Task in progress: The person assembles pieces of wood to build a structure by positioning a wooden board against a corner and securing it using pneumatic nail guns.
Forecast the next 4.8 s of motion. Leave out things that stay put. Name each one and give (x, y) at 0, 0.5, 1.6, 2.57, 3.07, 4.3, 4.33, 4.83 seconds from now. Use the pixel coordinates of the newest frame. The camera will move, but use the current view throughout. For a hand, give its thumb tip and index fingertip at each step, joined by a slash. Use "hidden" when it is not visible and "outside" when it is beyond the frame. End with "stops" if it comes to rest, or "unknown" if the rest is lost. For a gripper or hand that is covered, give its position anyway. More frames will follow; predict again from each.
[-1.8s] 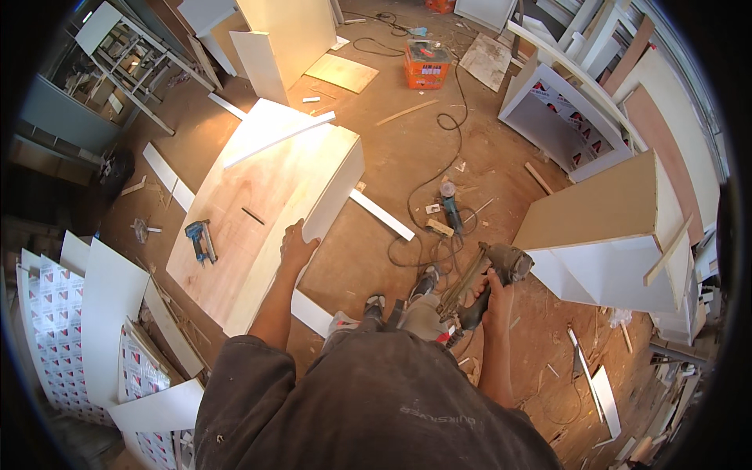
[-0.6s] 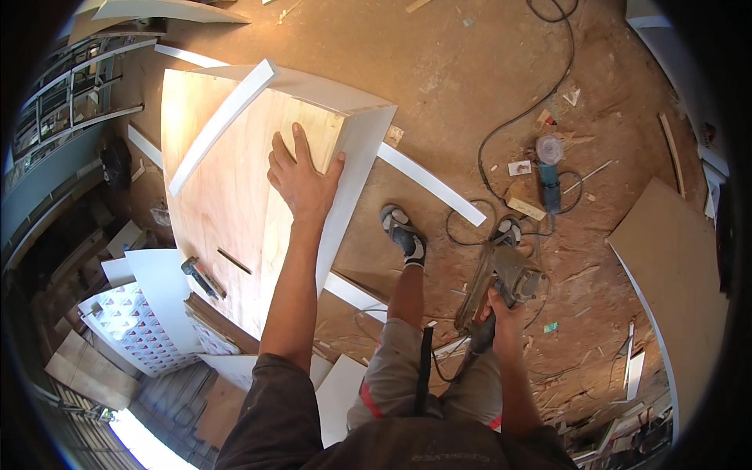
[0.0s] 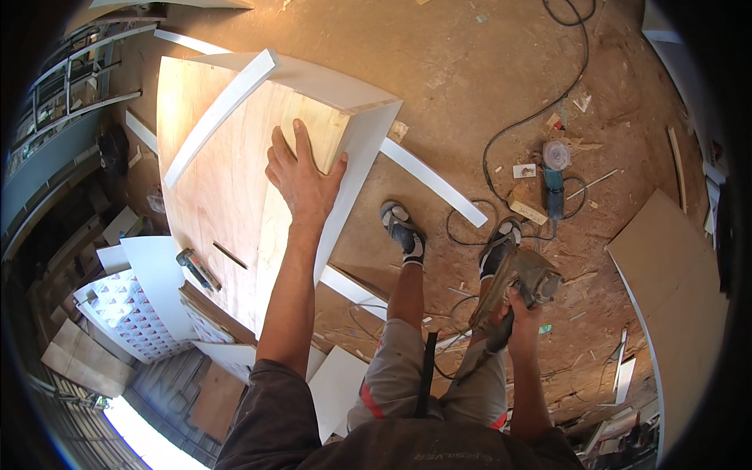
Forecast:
grey pneumatic nail gun: (523, 282) (513, 280) (530, 275) (385, 150) (378, 153) (341, 123) (347, 124) (335, 154)
long pale wooden board: (283, 217) (286, 217) (285, 213) (290, 231) (289, 232) (279, 263) stops
left hand: (340, 158)/(296, 121) (341, 159)/(298, 121) (339, 158)/(296, 126) (348, 157)/(304, 123) (349, 159)/(306, 123) (329, 204)/(276, 179) (326, 217)/(273, 193) (305, 262)/(270, 250)
right hand: (513, 288)/(513, 295) (500, 288)/(502, 292) (519, 283)/(520, 288) (373, 184)/(391, 179) (379, 198)/(392, 172) (345, 150)/(367, 150) (349, 149)/(371, 148) (339, 172)/(361, 165)

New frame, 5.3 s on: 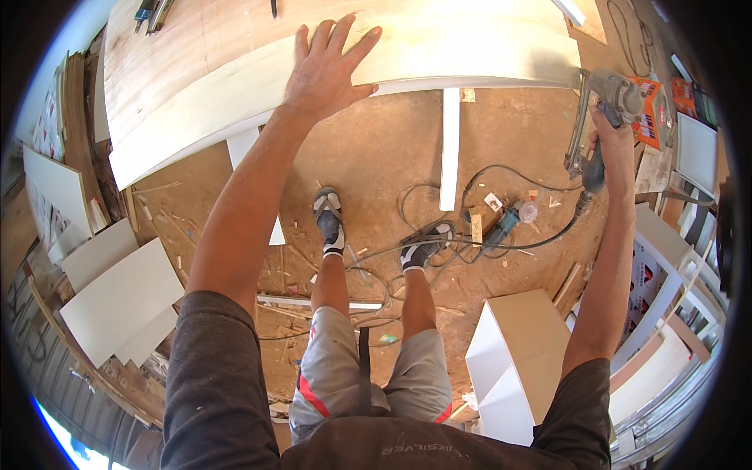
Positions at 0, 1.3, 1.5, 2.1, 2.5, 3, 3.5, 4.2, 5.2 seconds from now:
grey pneumatic nail gun: (607, 106) (615, 107) (575, 91) (570, 107) (562, 110) (600, 123) (600, 115) (514, 95) (476, 94)
long pale wooden board: (353, 61) (339, 59) (359, 57) (368, 55) (360, 56) (374, 50) (366, 51) (322, 64) (291, 68)
left hand: (372, 80)/(379, 29) (382, 94)/(387, 36) (371, 92)/(371, 36) (370, 90)/(373, 35) (368, 93)/(374, 35) (368, 91)/(372, 35) (366, 93)/(371, 35) (369, 88)/(377, 33) (360, 92)/(354, 27)
right hand: (594, 108)/(597, 115) (601, 108)/(600, 115) (564, 99)/(559, 107) (556, 124)/(560, 136) (545, 122)/(541, 126) (581, 126)/(577, 137) (591, 121)/(586, 128) (496, 113)/(494, 114) (455, 118)/(455, 124)

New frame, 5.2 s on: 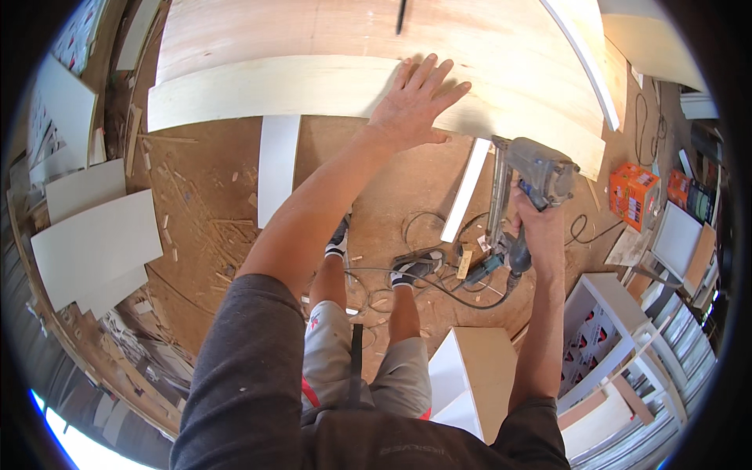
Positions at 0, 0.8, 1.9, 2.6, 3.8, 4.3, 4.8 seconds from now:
grey pneumatic nail gun: (535, 176) (480, 164) (424, 141) (350, 134) (344, 129) (322, 116) (328, 113)
long pale wooden board: (394, 89) (350, 90) hidden (320, 86) (229, 93) (219, 111) (240, 93)
left hand: (440, 133)/(460, 80) (295, 115)/(291, 60) unknown
right hand: (515, 188)/(512, 191) (461, 177)/(462, 177) (406, 162)/(412, 166) (329, 160)/(348, 164) (332, 155)/(338, 149) (313, 139)/(330, 139) (320, 129)/(337, 135)

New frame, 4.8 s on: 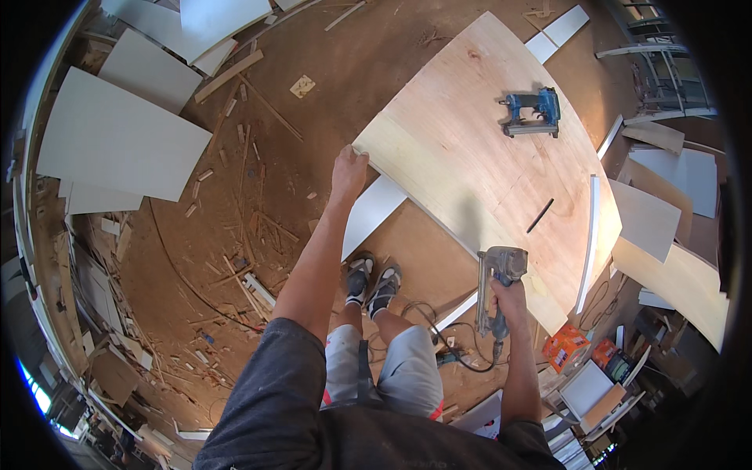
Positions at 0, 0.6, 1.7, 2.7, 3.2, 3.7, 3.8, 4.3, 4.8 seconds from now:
grey pneumatic nail gun: (501, 273) (497, 276) (347, 251) (351, 163) (358, 164) (357, 163) (355, 166) (333, 202) (319, 182)
long pale wooden board: (461, 211) (470, 223) (462, 214) (424, 172) (423, 167) (425, 169) (426, 173) (423, 179) (414, 172)
left hand: (367, 153)/(350, 145) (372, 137)/(358, 118) (395, 138)/(404, 121) (407, 141)/(420, 131) stops
right hand: (494, 278)/(496, 284) (488, 283)/(488, 287) (338, 242)/(332, 244) (334, 163)/(338, 175) (338, 165)/(345, 176) (338, 162)/(345, 174) (338, 167)/(344, 180) (317, 185)/(328, 196) (301, 172)/(324, 183)

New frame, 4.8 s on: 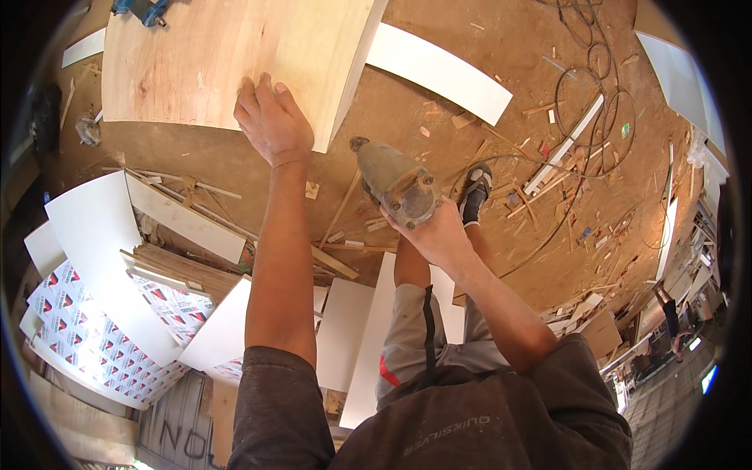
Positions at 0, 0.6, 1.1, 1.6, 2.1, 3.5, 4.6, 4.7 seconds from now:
grey pneumatic nail gun: (397, 184) (372, 173) (378, 157) (397, 123) (426, 4) outside (396, 82) (397, 82)
long pale wooden board: (329, 47) (362, 19) outside outside outside outside outside outside
right hand: (391, 218)/(398, 175) (374, 203)/(375, 156) (388, 197)/(385, 139) (410, 156)/(404, 105) (418, 34)/(435, 29) outside (392, 119)/(401, 96) (392, 119)/(402, 96)

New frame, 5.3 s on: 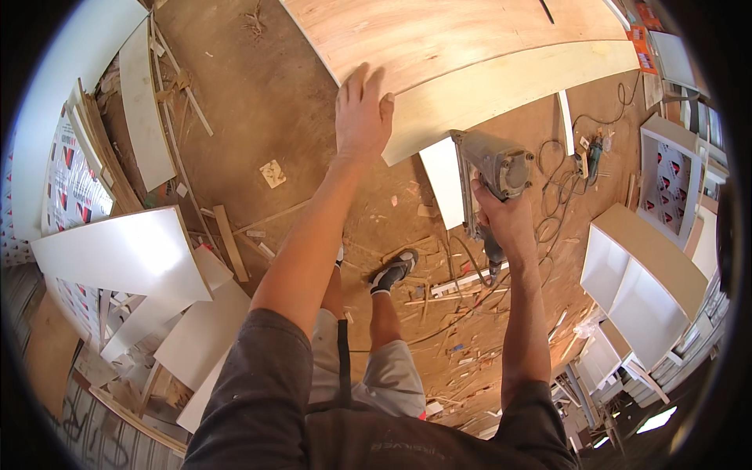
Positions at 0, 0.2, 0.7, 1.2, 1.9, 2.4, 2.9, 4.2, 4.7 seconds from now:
grey pneumatic nail gun: (495, 168) (488, 171) (443, 170) (421, 164) (422, 197) (510, 279) (616, 201) (580, 84) (577, 84)
left hand: (389, 97)/(379, 76) (394, 156)/(376, 140) (375, 199)/(370, 182) (327, 307)/(325, 292) (318, 316)/(314, 301) (299, 288)/(288, 270) (500, 116)/(491, 90) (508, 79)/(498, 52) unknown
right hand: (478, 184)/(479, 181) (471, 185)/(473, 191) (424, 188)/(431, 190) (402, 185)/(410, 189) (409, 221)/(423, 208) (502, 295)/(502, 284) (610, 211)/(604, 214) (576, 95)/(573, 101) (573, 99)/(571, 105)

